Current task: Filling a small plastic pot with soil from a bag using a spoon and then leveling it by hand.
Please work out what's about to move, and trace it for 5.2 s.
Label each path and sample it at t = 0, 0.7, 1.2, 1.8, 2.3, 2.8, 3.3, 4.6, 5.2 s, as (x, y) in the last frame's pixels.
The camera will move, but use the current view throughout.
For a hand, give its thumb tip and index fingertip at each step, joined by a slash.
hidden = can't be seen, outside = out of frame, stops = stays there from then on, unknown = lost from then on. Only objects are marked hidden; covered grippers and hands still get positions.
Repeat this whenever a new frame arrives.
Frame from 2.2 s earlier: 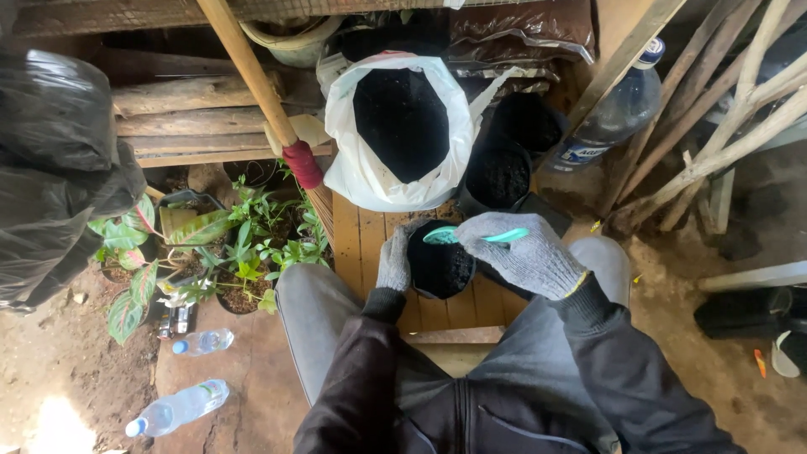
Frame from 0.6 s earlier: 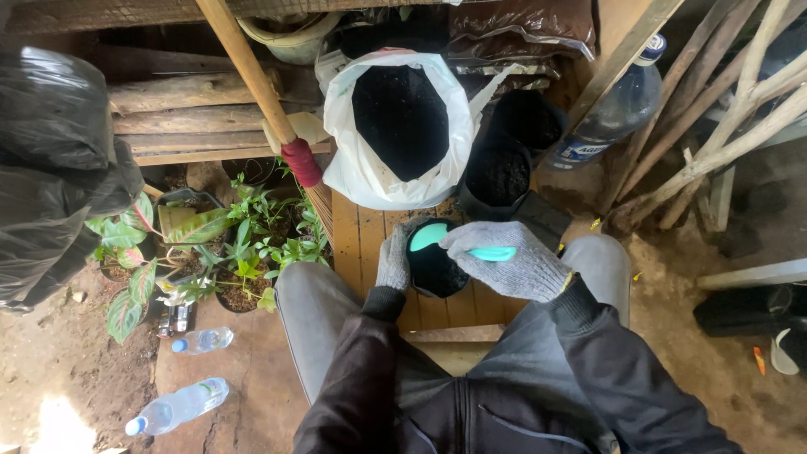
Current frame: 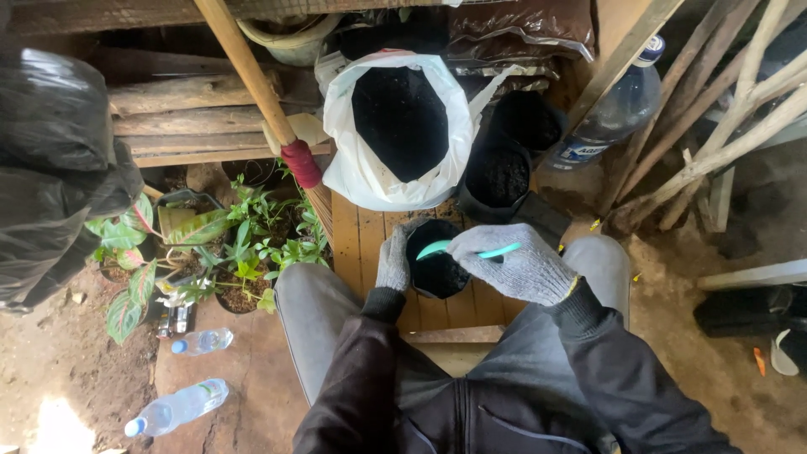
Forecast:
teal plastic spoon: (467, 250) (476, 236) (485, 217) (485, 177) (456, 142) (432, 134) (451, 137) (464, 153) (462, 151)
left hand: (399, 226)/(423, 225) (394, 224)/(416, 212) (382, 212)/(404, 211) (357, 185)/(382, 196) (367, 167)/(343, 146) (383, 164)/(338, 146) (384, 166)/(341, 144) (384, 172)/(345, 149) (380, 176)/(350, 158)
right hand: (435, 251)/(436, 240) (453, 236)/(457, 226) (464, 216)/(467, 203) (461, 179)/(461, 165) (445, 152)/(440, 145) (421, 145)/(416, 131) (439, 144)/(439, 133) (466, 141)/(470, 140) (476, 141)/(480, 140)

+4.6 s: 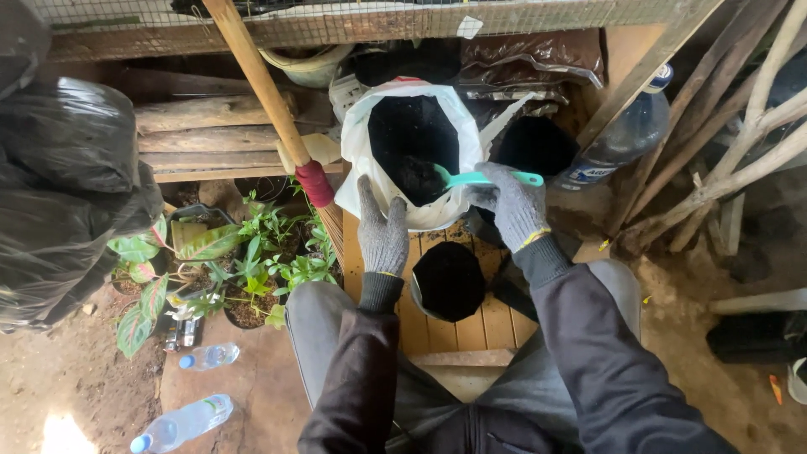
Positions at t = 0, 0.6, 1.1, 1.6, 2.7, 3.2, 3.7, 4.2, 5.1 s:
teal plastic spoon: (475, 178) (473, 176) (483, 179) (494, 210) (493, 246) (489, 252) (495, 250) (485, 266) (486, 265)
left hand: (398, 197)/(360, 173) (394, 201)/(365, 182) (374, 217)/(375, 210) (389, 237)/(410, 232) (420, 243)/(442, 239) stops
right hand: (478, 167)/(482, 165) (488, 168)/(492, 165) (504, 162)/(506, 171) (524, 194)/(511, 196) (485, 233)/(481, 237) (468, 245)/(471, 245) (470, 251)/(476, 241) (466, 269)/(471, 267) (468, 267)/(472, 267)

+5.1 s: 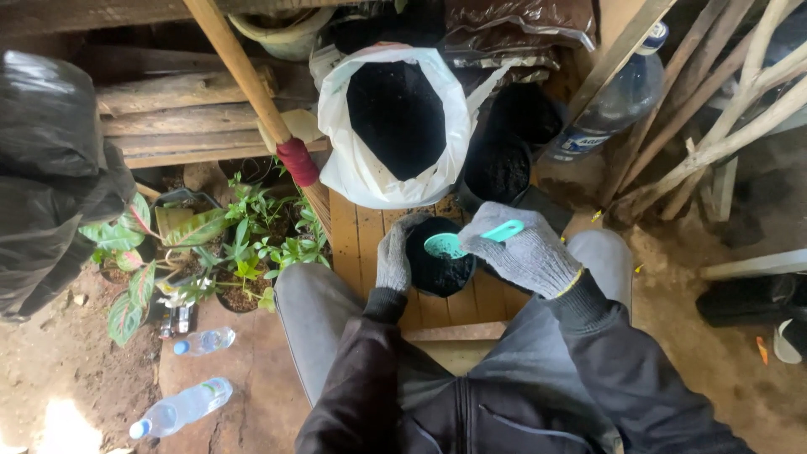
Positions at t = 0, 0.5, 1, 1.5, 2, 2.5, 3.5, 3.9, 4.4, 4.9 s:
teal plastic spoon: (472, 238) (476, 226) (480, 226) (478, 229) (482, 225) (475, 228) (467, 250) (473, 238) (462, 244) (466, 232)

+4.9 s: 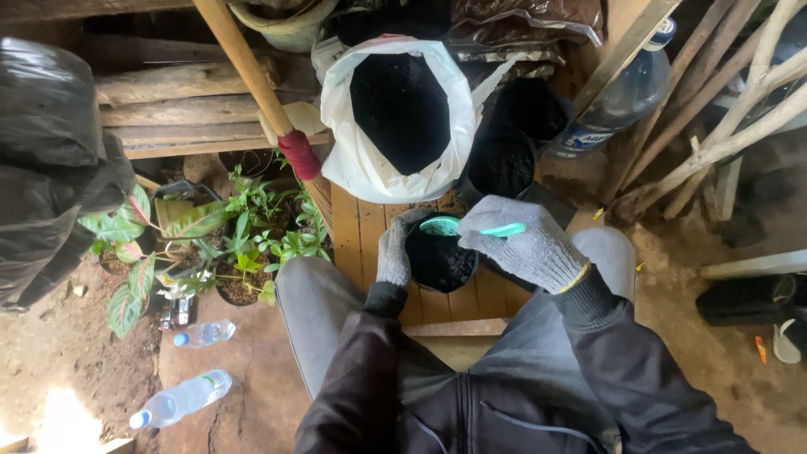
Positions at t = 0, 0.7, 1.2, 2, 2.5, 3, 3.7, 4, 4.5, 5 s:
teal plastic spoon: (470, 228) (473, 239) (470, 249) (481, 232) (480, 232) (483, 231) (476, 242) (476, 244) (471, 252) (465, 257)
right hand: (449, 236)/(454, 229) (449, 240)/(454, 230) (443, 249)/(449, 235) (461, 244)/(464, 234) (473, 239)/(463, 219) (474, 240)/(464, 221) (472, 242)/(464, 224) (481, 244)/(473, 223) (475, 244)/(468, 224) (474, 245)/(467, 226)

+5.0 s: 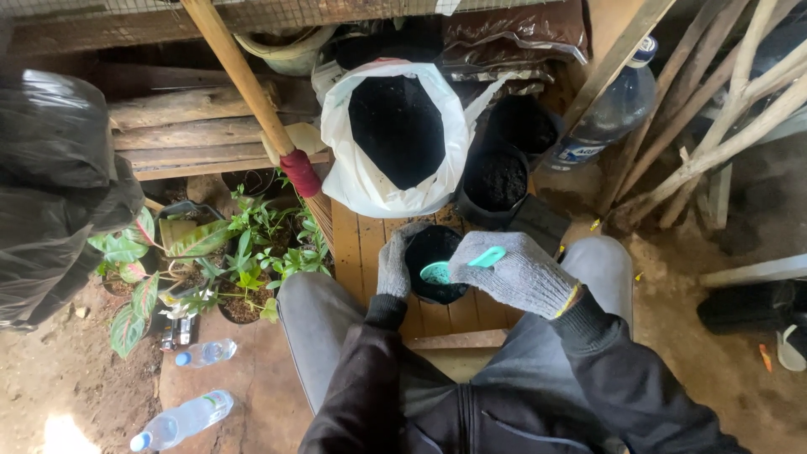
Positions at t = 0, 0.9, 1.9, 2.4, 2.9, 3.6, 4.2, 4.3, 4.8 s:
teal plastic spoon: (462, 266) (471, 252) (474, 242) (476, 238) (475, 238) (492, 224) (473, 237) (476, 241) (476, 244)
right hand: (470, 254)/(462, 236) (479, 250)/(473, 231) (477, 248)/(471, 227) (483, 250)/(477, 229) (481, 252)/(476, 230) (497, 246)/(492, 224) (470, 249)/(466, 227) (469, 269)/(464, 244) (478, 290)/(471, 249)

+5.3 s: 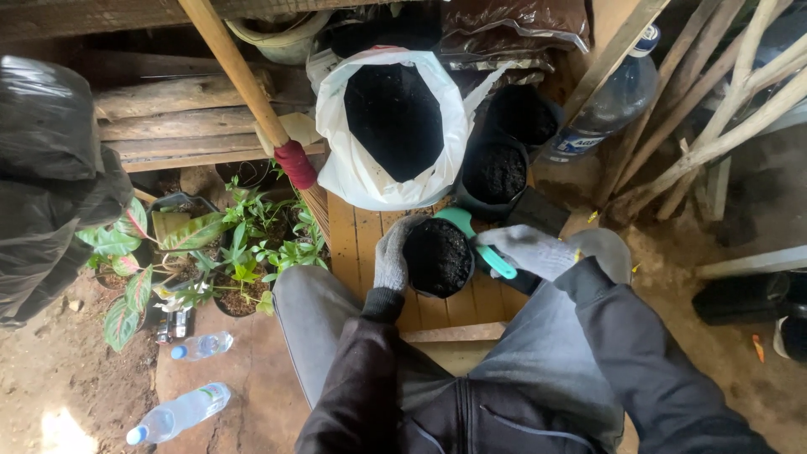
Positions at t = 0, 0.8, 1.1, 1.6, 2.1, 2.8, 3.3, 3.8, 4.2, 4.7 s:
left hand: (411, 227)/(430, 219) (409, 224)/(428, 217) (416, 225)/(421, 219) (416, 244)/(412, 251) (403, 236)/(399, 255) (406, 258)/(399, 267) (409, 239)/(383, 262) (409, 257)/(406, 263) (401, 242)/(389, 258) (398, 243)/(392, 257)
right hand: (480, 239)/(477, 246) (468, 233)/(483, 264) (465, 240)/(489, 265) (456, 246)/(478, 264) (465, 245)/(486, 263) (462, 246)/(479, 263) (462, 258)/(484, 278) (455, 247)/(462, 253) (448, 246)/(479, 264) (456, 239)/(475, 256)

